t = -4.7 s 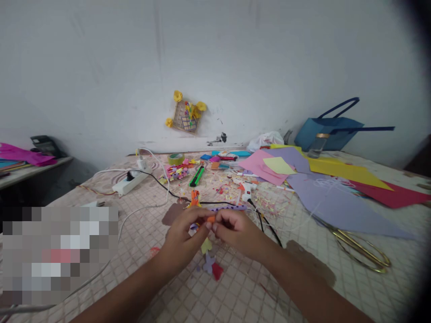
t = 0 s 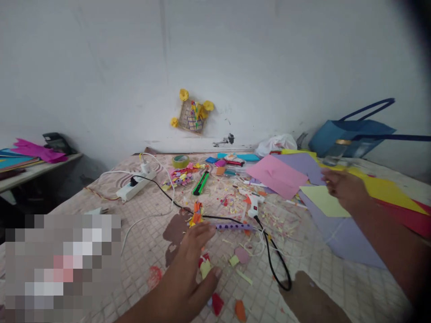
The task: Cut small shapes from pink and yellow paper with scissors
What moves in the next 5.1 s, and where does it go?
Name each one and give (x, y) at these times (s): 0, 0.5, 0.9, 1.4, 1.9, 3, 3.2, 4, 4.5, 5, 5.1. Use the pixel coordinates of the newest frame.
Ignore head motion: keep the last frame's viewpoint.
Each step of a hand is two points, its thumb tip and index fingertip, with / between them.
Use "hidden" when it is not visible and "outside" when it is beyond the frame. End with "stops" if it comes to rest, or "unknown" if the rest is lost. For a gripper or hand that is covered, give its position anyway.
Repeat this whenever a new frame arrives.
gold-handled scissors: (335, 167) (320, 180) (303, 194) (268, 224) (273, 236) (259, 271) (259, 274) (246, 276) (264, 250) (265, 252) (264, 254)
pink paper strip: (281, 186) (281, 186) (263, 199) (229, 224) (225, 235) (224, 236) (226, 243) (223, 261) (224, 270) (225, 280) (225, 281)
left hand: (211, 266)/(216, 233) (213, 274)/(223, 246) (210, 259)/(223, 242) (225, 281)/(227, 247) (219, 266)/(223, 257) (221, 261)/(223, 262) (217, 262)/(221, 265) (216, 257)/(219, 258) (217, 262)/(220, 239) (221, 261)/(223, 256) (219, 260)/(222, 258)

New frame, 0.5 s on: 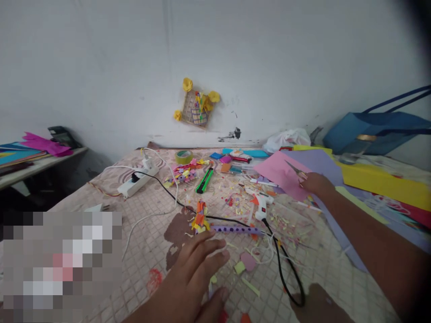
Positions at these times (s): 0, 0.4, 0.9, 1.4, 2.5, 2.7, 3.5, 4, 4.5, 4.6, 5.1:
gold-handled scissors: (344, 182) (325, 200) (285, 237) (291, 252) (272, 290) (272, 295) (256, 294) (278, 267) (280, 269) (278, 271) (270, 276)
pink paper strip: (290, 184) (272, 200) (237, 233) (233, 246) (230, 245) (233, 255) (230, 274) (231, 284) (232, 296) (231, 297) (231, 292)
left hand: (217, 288)/(229, 258) (215, 271)/(230, 254) (231, 299)/(235, 262) (225, 283)/(230, 272) (227, 275)/(229, 275) (223, 277)/(227, 280) (221, 269)/(224, 269) (223, 275)/(226, 249) (227, 274)/(229, 266) (225, 272)/(228, 270) (223, 274)/(227, 271)

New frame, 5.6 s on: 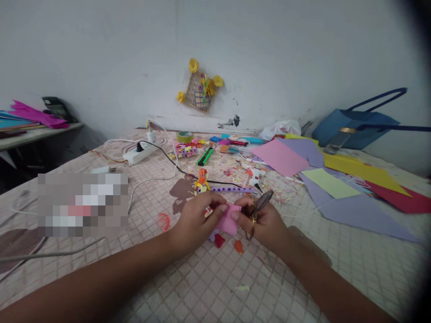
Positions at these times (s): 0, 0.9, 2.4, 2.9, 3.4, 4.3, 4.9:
gold-handled scissors: (255, 213) (264, 201) (243, 222) hidden hidden (249, 222) (247, 219)
pink paper strip: (229, 219) (234, 211) (213, 166) (217, 164) (222, 167) (220, 166) (233, 187)
left hand: (224, 207)/(225, 207) (232, 214)/(225, 200) (199, 171)/(198, 176) (198, 173)/(198, 177) (201, 173)/(201, 178) (202, 174)/(201, 180) (216, 192)/(215, 197)
right hand: (230, 218)/(234, 217) (236, 206)/(242, 210) (239, 235)/(245, 229) unknown

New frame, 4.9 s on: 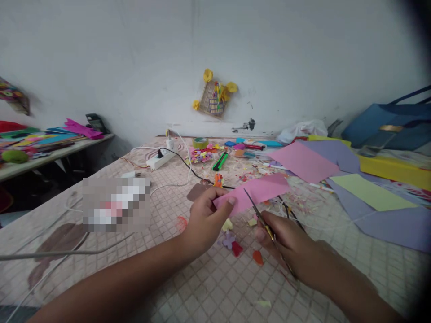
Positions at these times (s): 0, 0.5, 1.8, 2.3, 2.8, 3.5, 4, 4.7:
gold-handled scissors: (267, 228) (263, 226) (285, 207) (284, 210) (283, 209) (285, 212) stops
pink paper strip: (251, 194) (249, 196) (256, 220) (259, 222) (254, 221) stops
left hand: (234, 198)/(232, 203) (235, 199)/(233, 206) (250, 227)/(254, 207) (253, 230)/(257, 231) (253, 227)/(245, 212) (253, 224)/(246, 227) (255, 226)/(248, 228) (257, 226)/(251, 231)
right hand: (253, 227)/(264, 242) (253, 232)/(262, 241) (255, 230)/(270, 226) (259, 229)/(267, 229) (254, 228)/(264, 229) stops

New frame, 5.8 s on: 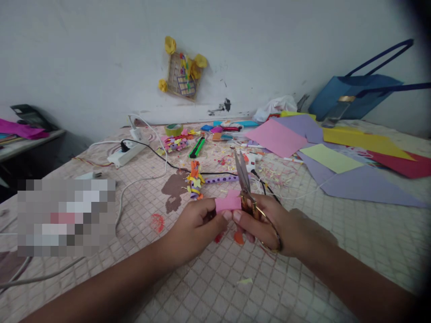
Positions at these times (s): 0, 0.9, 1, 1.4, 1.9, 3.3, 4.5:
gold-handled scissors: (249, 198) (232, 230) (230, 229) (234, 228) (232, 221) (255, 203) (237, 221)
pink paper strip: (228, 205) (200, 189) (200, 190) (204, 192) (205, 192) (227, 205) (205, 192)
left hand: (234, 214)/(233, 228) (209, 195)/(214, 197) (210, 196)/(217, 200) (212, 199)/(218, 205) (212, 198)/(217, 204) (226, 209)/(225, 218) (208, 193)/(210, 199)
right hand: (228, 221)/(242, 229) (212, 241)/(224, 237) (213, 241)/(224, 237) (216, 237)/(228, 237) (214, 234)/(220, 233) (224, 227)/(240, 225) (222, 227)/(232, 232)

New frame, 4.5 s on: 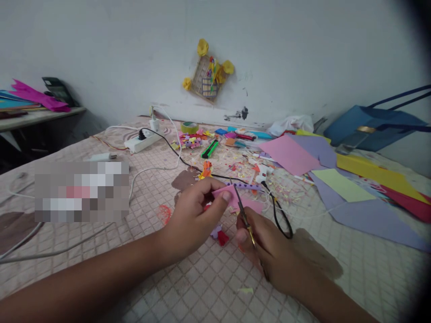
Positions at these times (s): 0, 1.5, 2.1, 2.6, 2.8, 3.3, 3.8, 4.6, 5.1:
gold-handled scissors: (249, 228) (287, 211) (280, 207) (287, 203) (286, 203) (251, 220) (244, 230) (243, 228) (243, 225)
pink paper strip: (224, 193) (240, 217) (244, 222) (244, 219) (242, 219) (229, 194) (226, 193) stops
left hand: (229, 194)/(228, 200) (247, 218)/(243, 224) (247, 220)/(246, 214) (244, 227)/(238, 237) (246, 227)/(239, 241) (237, 198)/(237, 205) (232, 196)/(232, 206) (237, 198)/(235, 210) (236, 199)/(237, 209)
right hand: (234, 230)/(240, 237) (241, 223)/(259, 224) (243, 228)/(259, 224) (247, 220)/(262, 218) (247, 218)/(259, 217) (236, 226)/(242, 230) (229, 237)/(234, 238) (228, 233)/(233, 236) (227, 232)/(235, 237)

